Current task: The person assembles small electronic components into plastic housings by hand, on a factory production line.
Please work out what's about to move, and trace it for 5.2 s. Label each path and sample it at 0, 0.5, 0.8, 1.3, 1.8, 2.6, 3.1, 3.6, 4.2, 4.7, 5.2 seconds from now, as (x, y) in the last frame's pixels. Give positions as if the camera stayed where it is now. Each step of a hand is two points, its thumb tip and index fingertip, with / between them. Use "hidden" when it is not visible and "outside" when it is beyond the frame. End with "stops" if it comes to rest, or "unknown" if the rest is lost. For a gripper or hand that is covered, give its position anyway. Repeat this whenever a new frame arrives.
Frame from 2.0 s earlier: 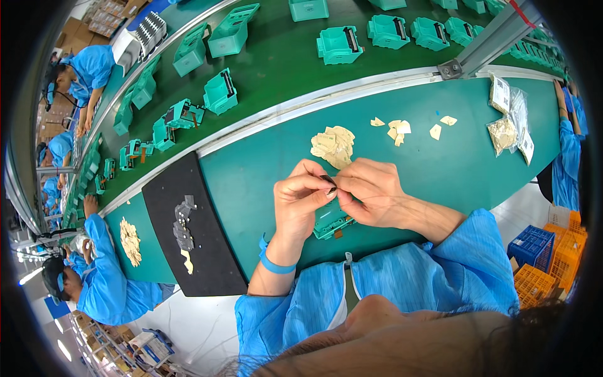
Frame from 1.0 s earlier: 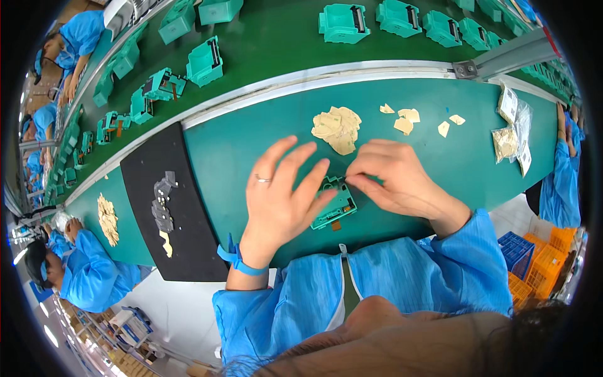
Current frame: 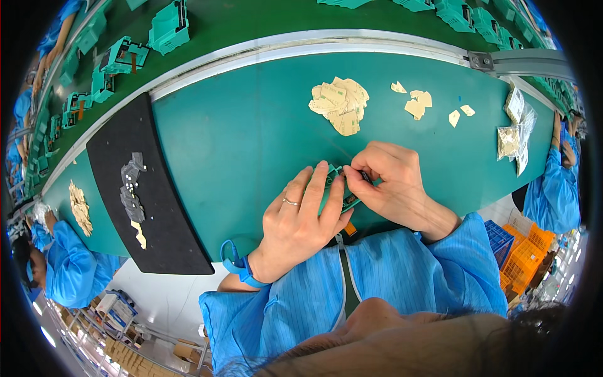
green plastic housing: (341, 190) (342, 189) (342, 189) (348, 190) (346, 187) (344, 192) (371, 203) (353, 199) (374, 217) stops
black adhesive flex antenna: (364, 175) (352, 171) (351, 170) (356, 180) (367, 174) (352, 171) (358, 196) (361, 212) (351, 220) (349, 221) (337, 221)
left hand: (341, 202)/(333, 178) (339, 202)/(334, 175) (339, 200)/(335, 172) (342, 201)/(331, 177) (342, 200)/(331, 176) (341, 204)/(340, 173) (344, 211)/(343, 192) (332, 206)/(339, 208) (346, 231)/(339, 225) (345, 233)/(338, 227) (344, 226)/(339, 231)
right hand: (350, 170)/(362, 172) (350, 163)/(359, 164) (351, 162)/(359, 161) (360, 175)/(364, 174) (352, 170)/(364, 170) (352, 163)/(360, 163) (362, 187)/(368, 182) (369, 208)/(380, 206) (354, 209)/(370, 209) (356, 209)/(371, 210) (353, 204)/(369, 198)

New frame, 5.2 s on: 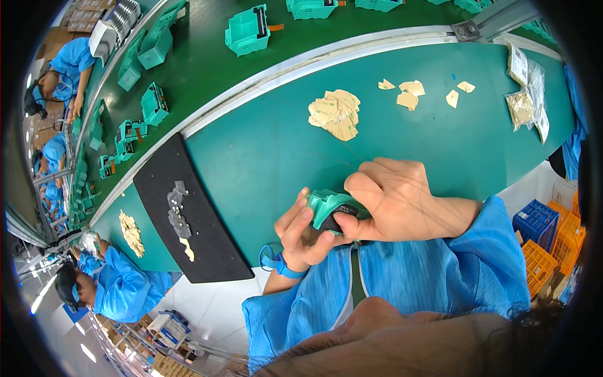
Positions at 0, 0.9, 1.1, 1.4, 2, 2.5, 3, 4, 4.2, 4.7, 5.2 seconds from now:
green plastic housing: (334, 209) (175, 69) (131, 113) stops
green plastic housing: (311, 7) (311, 7) (298, 1) (323, 161) (340, 177) (351, 182) stops
black adhesive flex antenna: (337, 218) hidden hidden hidden hidden (339, 138) (326, 135) (347, 145) (358, 146) (354, 147) (354, 163)
left hand: (354, 223)/(338, 227) (206, 71)/(167, 71) (258, 100)/(212, 81) (322, 180)/(295, 165) (341, 196)/(331, 152) (336, 148)/(335, 142) (316, 137)/(314, 132) (340, 153)/(344, 146) (344, 155)/(347, 150) (343, 162)/(342, 154) (341, 171)/(336, 168)
right hand: (348, 201)/(359, 194) (331, 41)/(333, 33) (305, 14)/(303, 4) (337, 169)/(319, 159) (355, 128)/(351, 118) (343, 142)/(349, 143) (356, 125)/(360, 114) (359, 153)/(360, 151) (378, 122)/(381, 125) (366, 151)/(370, 141) (358, 165)/(370, 163)

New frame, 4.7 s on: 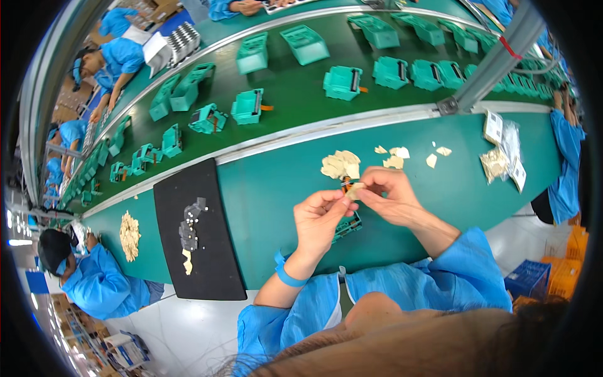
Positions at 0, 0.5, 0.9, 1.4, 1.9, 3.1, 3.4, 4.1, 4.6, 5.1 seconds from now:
green plastic housing: (347, 224) (347, 224) (347, 224) (347, 224) (347, 224) (347, 224) (347, 224) (355, 215) (362, 221) (361, 221)
black adhesive flex antenna: (351, 189) (350, 198) (348, 197) (344, 196) (344, 201) (354, 205) (353, 207) (378, 199) (372, 202) (371, 202)
left hand: (342, 199)/(342, 192) (341, 204)/(337, 199) (341, 208)/(336, 203) (336, 203)/(330, 203) (347, 216)/(342, 210) (355, 217)/(353, 209) (345, 220)/(344, 208) (354, 233)/(351, 208) (359, 231)/(350, 210) (359, 228)/(351, 210)
right hand: (360, 193)/(363, 186) (353, 200)/(361, 196) (353, 203)/(360, 197) (361, 209)/(363, 205) (353, 212)/(352, 205) (363, 210)/(360, 206) (402, 175)/(405, 177) (367, 200)/(374, 198) (362, 200)/(369, 199) (360, 201)/(369, 200)

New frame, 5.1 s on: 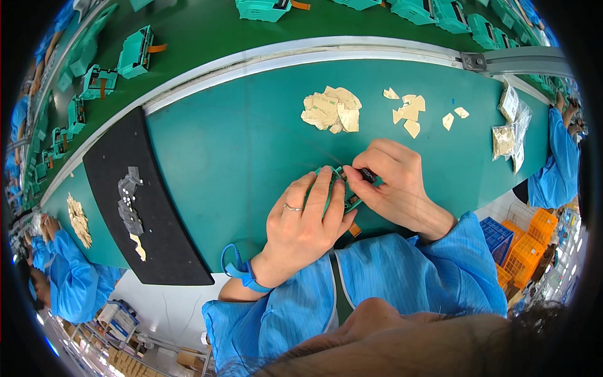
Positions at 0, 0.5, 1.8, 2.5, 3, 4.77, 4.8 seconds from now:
green plastic housing: (345, 189) (344, 190) (352, 191) (365, 212) (367, 211) (146, 51) (147, 50)
black adhesive flex antenna: (366, 174) (365, 173) (354, 178) (353, 213) (353, 214) (136, 49) (135, 49)
left hand: (343, 203)/(336, 182) (342, 203)/(336, 180) (335, 208)/(341, 177) (335, 218)/(332, 215) (337, 220)/(334, 219) (158, 51)/(126, 56) (157, 51)/(126, 57)
right hand: (349, 169)/(363, 171) (349, 167)/(361, 169) (359, 168)/(368, 165) (364, 204)/(380, 193) (363, 204)/(382, 196) (364, 174)/(376, 170) (365, 171)/(377, 167)

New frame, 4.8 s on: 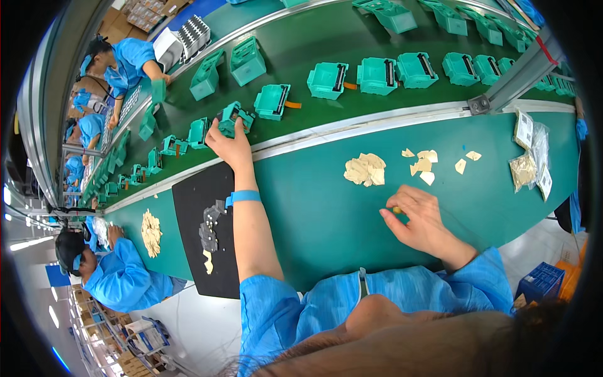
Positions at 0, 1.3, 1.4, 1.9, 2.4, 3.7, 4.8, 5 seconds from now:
green plastic housing: (327, 80) (380, 233) stops
black adhesive flex antenna: hidden hidden (392, 173) (382, 190) (394, 198) (401, 191) (406, 193) (409, 199)
left hand: (241, 120)/(216, 119) (376, 240)/(380, 198) (373, 220)/(371, 188) (381, 204)/(381, 198) (385, 203)/(387, 197) (400, 206)/(397, 199) (408, 207)/(408, 201) (402, 215)/(401, 206)
right hand: (385, 212)/(393, 209) (393, 175)/(394, 165) (390, 182)/(391, 174) (396, 204)/(394, 194) (428, 172)/(429, 174) (405, 200)/(411, 195) (413, 205)/(415, 200) (435, 180)/(437, 179)

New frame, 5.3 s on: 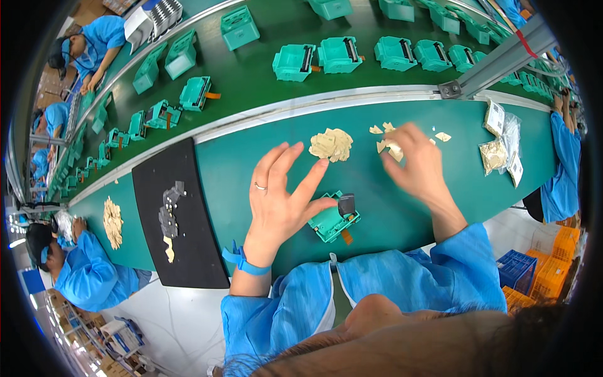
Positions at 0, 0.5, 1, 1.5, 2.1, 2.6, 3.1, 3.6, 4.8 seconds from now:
green plastic housing: (334, 218) (348, 215) (356, 218) (353, 218) (354, 218) (347, 221) (326, 219) (324, 222) (223, 106)
black adhesive flex antenna: (346, 205) (362, 186) (362, 196) (361, 197) (361, 195) (350, 197) (346, 207) (342, 207) (209, 95)
left hand: (329, 200)/(326, 161) (338, 228)/(336, 200) (343, 226)/(337, 201) (343, 227)/(338, 202) (343, 225)/(338, 200) (340, 224)/(341, 198) (344, 225)/(336, 212) (343, 226)/(332, 212) (232, 112)/(201, 101)
right hand: (388, 161)/(389, 147) (354, 186)/(359, 186) (350, 193)/(359, 195) (350, 193)/(360, 197) (349, 192)/(358, 194) (352, 190)/(356, 191) (354, 206)/(359, 193) (345, 204)/(361, 202) (373, 187)/(381, 178)

